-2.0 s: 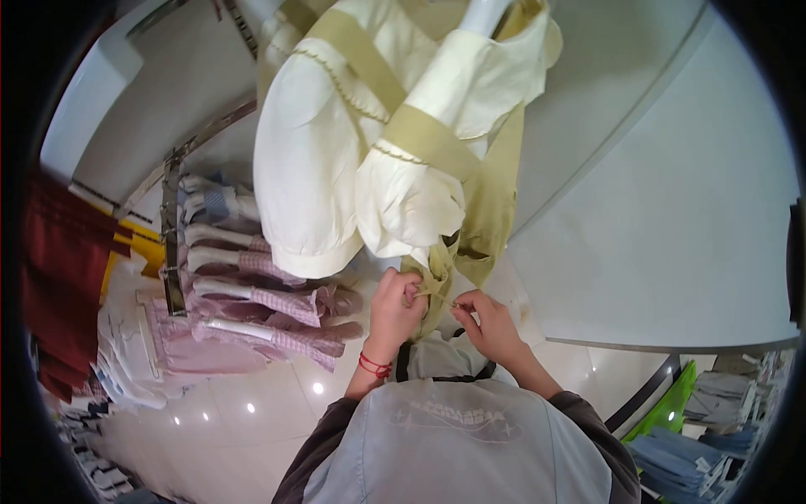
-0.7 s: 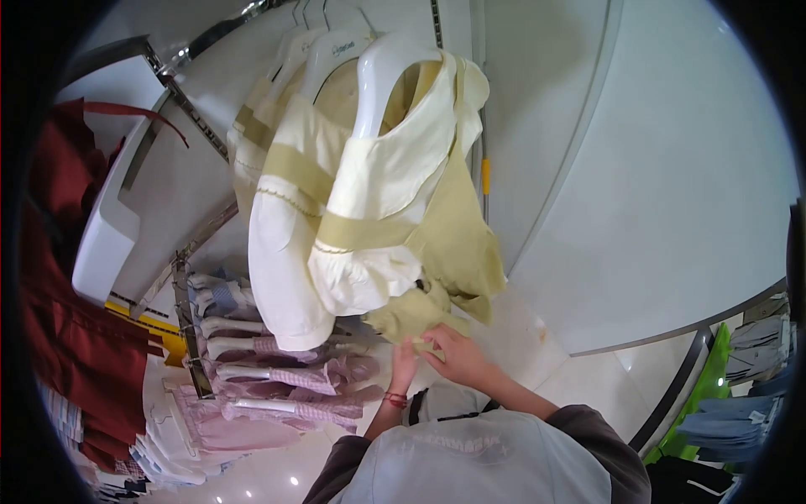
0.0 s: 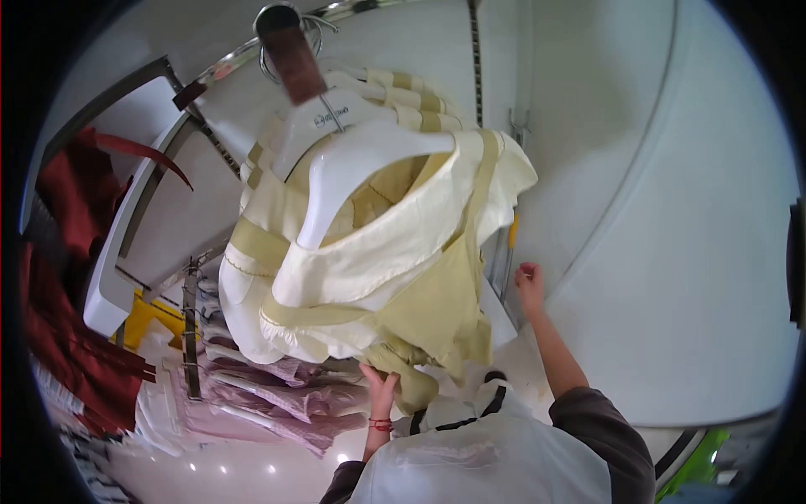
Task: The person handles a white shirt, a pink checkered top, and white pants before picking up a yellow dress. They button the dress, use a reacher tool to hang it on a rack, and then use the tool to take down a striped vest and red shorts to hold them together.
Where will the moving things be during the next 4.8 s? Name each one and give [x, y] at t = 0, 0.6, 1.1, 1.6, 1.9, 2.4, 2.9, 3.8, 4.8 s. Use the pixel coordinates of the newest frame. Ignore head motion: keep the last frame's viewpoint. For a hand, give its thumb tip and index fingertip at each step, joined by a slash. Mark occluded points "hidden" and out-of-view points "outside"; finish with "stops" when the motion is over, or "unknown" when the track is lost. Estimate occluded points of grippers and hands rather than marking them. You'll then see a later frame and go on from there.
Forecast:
yellow overall dress with cream blouse on hanger: [416, 290] [433, 279] [425, 289] [417, 307] [393, 372] [393, 372] [386, 338] [526, 390] [492, 276]
metal reacher pole with yellow grip: [513, 232] [512, 229] [526, 251] [514, 354] [499, 392] [476, 377] [457, 377] [466, 418] [467, 389]
left hand: [395, 370]/[372, 358] [419, 340]/[409, 339] [409, 345]/[394, 342] [409, 378]/[379, 366] [332, 412]/[283, 414] [453, 411]/[432, 390] [475, 377]/[449, 360] [483, 406]/[474, 399] [491, 366]/[482, 349]
right hand: [517, 272]/[521, 267] [509, 183]/[515, 177] [536, 216]/[540, 206] [490, 313]/[495, 288] [469, 328]/[471, 303] [435, 312]/[440, 286] [422, 336]/[429, 309] [456, 406]/[440, 389] [460, 292]/[465, 271]

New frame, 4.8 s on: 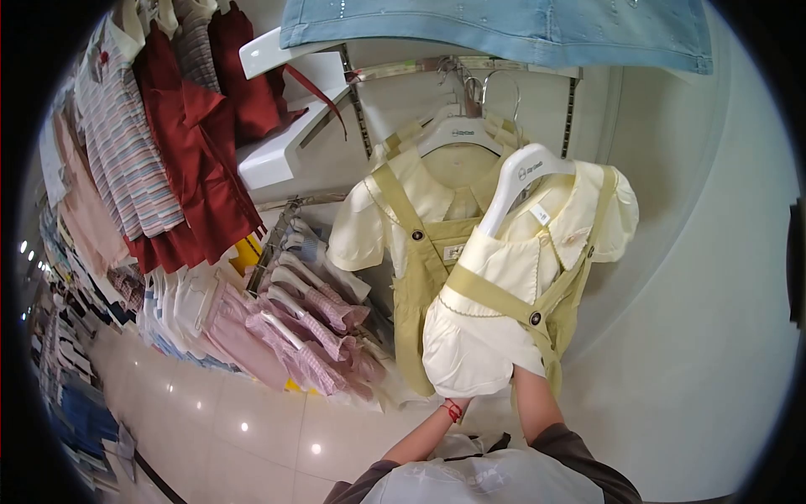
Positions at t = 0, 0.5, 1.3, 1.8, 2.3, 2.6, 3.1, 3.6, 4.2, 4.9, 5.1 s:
yellow overall dress with cream blouse on hanger: [529, 283] [514, 257] [489, 271] [479, 271] [473, 270] [472, 276] stops
metal reacher pole with yellow grip: [476, 381] [479, 378] [454, 387] [442, 404] [444, 405] [459, 400] [469, 372] [478, 382] [505, 372] [499, 355] [495, 349]
left hand: [503, 374]/[501, 358] [496, 352]/[494, 338] [465, 363]/[462, 352] [449, 420]/[452, 407] [409, 353]/[338, 315] [363, 283]/[334, 264] [484, 382]/[478, 367] [497, 378]/[488, 380] [524, 373]/[517, 374] [517, 355]/[510, 355] [515, 347]/[507, 350]
right hand: [502, 289]/[511, 277] [499, 280]/[507, 268] [471, 301]/[478, 286] [429, 382]/[424, 364] [445, 421]/[441, 413] [455, 417]/[453, 410] [466, 331]/[469, 309] [471, 422]/[472, 402] [496, 415]/[501, 412] [497, 401]/[504, 398] [498, 393]/[506, 390]

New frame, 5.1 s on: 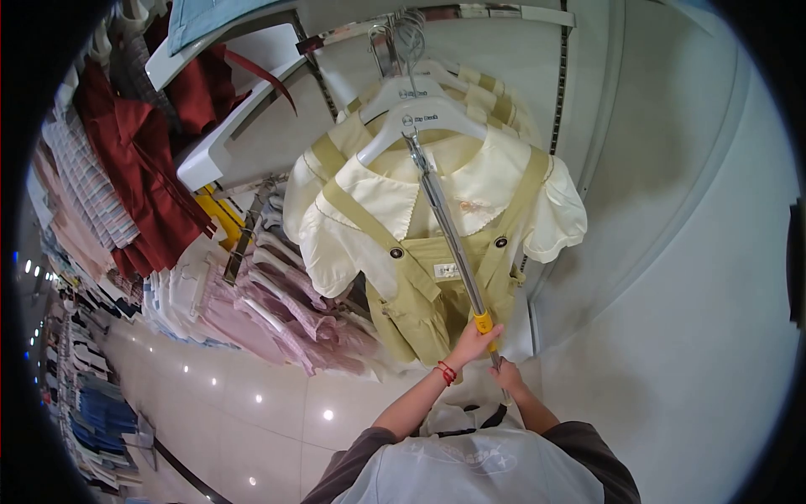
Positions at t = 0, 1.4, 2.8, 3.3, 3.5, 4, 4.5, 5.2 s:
yellow overall dress with cream blouse on hanger: [441, 256] [445, 249] [461, 292] [444, 253] [444, 251] [439, 254] [440, 273] [440, 273]
metal reacher pole with yellow grip: [484, 325] [478, 306] [494, 339] [483, 313] [483, 312] [483, 318] [491, 341] [495, 344]
left hand: [501, 327]/[493, 330] [496, 308]/[488, 302] [512, 349]/[504, 343] [503, 322]/[496, 322] [501, 321]/[494, 323] [499, 326]/[494, 329] [506, 350]/[501, 349] [511, 350]/[505, 352]
right hand: [489, 370]/[498, 366] [475, 349]/[484, 342] [485, 384]/[497, 379] [484, 369]/[495, 366] [485, 368]/[496, 366] [485, 374]/[496, 372] [490, 391]/[500, 387] [497, 392]/[505, 386]

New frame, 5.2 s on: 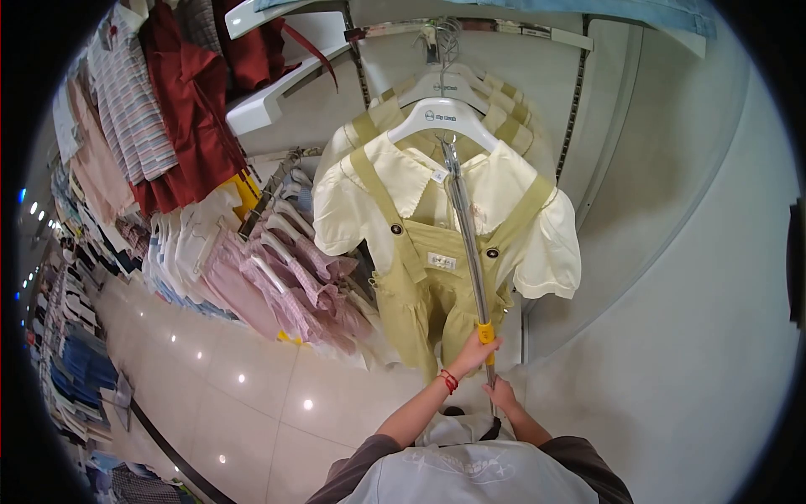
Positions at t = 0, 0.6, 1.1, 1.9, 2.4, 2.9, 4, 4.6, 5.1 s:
metal reacher pole with yellow grip: [486, 336] [485, 344] [438, 338] [339, 329] [274, 272] [223, 175] [179, 121] [188, 120] [191, 118]
left hand: [501, 339]/[495, 341] [503, 345]/[496, 343] [462, 356]/[455, 358] [359, 370]/[354, 376] [302, 383]/[301, 390] [256, 362]/[257, 359] [232, 319]/[231, 312] [240, 313]/[237, 305] [241, 309]/[238, 302]
right hand: [482, 386]/[491, 382] [490, 372]/[499, 368] [448, 376]/[454, 366] [401, 419]/[411, 414] [334, 420]/[346, 416] [309, 414]/[327, 416] [278, 385]/[300, 386] [281, 376]/[303, 376] [285, 371]/[306, 370]

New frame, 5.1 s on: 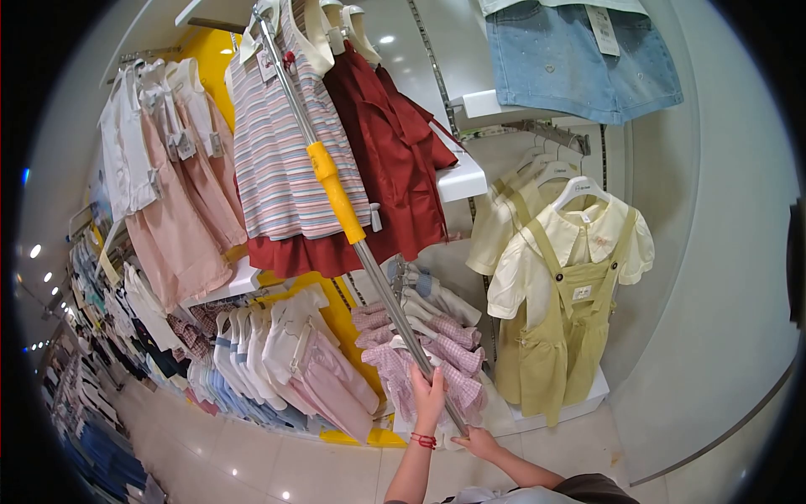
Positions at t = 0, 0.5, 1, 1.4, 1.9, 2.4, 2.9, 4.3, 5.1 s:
metal reacher pole with yellow grip: [336, 192] [322, 207] [331, 190] [331, 191] [327, 188] [333, 180] [339, 172] [454, 345] [472, 377]
striped vest and red shorts on hanger: [300, 154] [300, 155] [304, 153] [303, 151] [306, 151] [304, 144] [302, 136] [375, 223] [424, 277]
left hand: [439, 368]/[431, 364] [435, 382]/[427, 382] [430, 373]/[423, 366] [432, 370]/[425, 364] [427, 379]/[420, 373] [437, 368]/[431, 365] [441, 368]/[434, 368] [494, 404]/[487, 394] [491, 396]/[484, 402]
right hand: [451, 440]/[467, 435] [450, 450]/[467, 446] [444, 447]/[461, 444] [445, 444]/[460, 442] [442, 457]/[457, 455] [450, 445]/[465, 444] [451, 446]/[465, 443] [504, 500]/[511, 498] [485, 446]/[485, 426]

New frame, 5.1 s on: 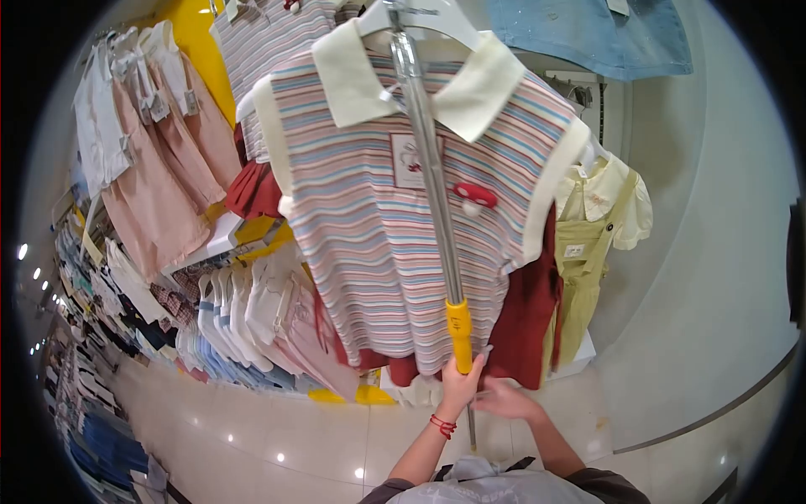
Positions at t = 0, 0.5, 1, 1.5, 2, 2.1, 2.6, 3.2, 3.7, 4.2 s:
metal reacher pole with yellow grip: [460, 335] [506, 385] [541, 368] [550, 384] [539, 399] [542, 396] [553, 392] [557, 401] [536, 414] [631, 370]
striped vest and red shorts on hanger: [409, 227] [474, 267] [517, 317] [492, 312] [490, 313] [489, 316] [477, 332] [464, 361] [478, 343] [472, 337]
left hand: [480, 356]/[473, 362] [515, 398]/[508, 386] [505, 318]/[498, 253] [436, 258]/[424, 244] [430, 262]/[414, 251] [426, 262]/[411, 252] [419, 276]/[404, 262] [395, 294]/[377, 280] [390, 274]/[364, 268] [386, 298]/[371, 284]
right hand: [474, 409]/[474, 388] [497, 347]/[505, 340] [525, 363]/[537, 359] [534, 374]/[545, 373] [523, 381]/[530, 378] [525, 379]/[534, 375] [536, 382]/[545, 387] [537, 399]/[556, 407] [546, 398]/[550, 397] [664, 336]/[653, 344]

